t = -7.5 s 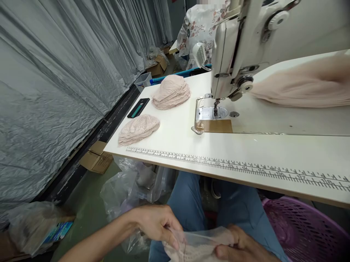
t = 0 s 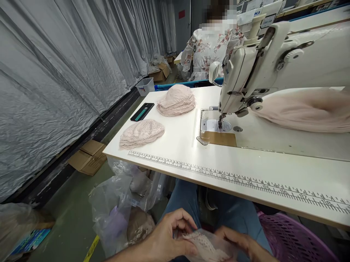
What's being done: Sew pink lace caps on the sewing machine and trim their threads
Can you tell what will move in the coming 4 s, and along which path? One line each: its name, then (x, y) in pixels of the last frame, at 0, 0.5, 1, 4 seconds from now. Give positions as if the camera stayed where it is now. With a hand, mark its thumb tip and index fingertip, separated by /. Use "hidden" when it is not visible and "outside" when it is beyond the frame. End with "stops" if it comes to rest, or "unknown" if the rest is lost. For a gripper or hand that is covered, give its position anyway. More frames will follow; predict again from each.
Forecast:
small stack of pink lace pieces: (205, 247) (203, 246) (203, 252) (180, 143)
clear plastic bag: (212, 246) (211, 246) (213, 251) outside
left hand: (200, 258)/(194, 231) (202, 253)/(190, 234) (204, 251)/(201, 243) outside

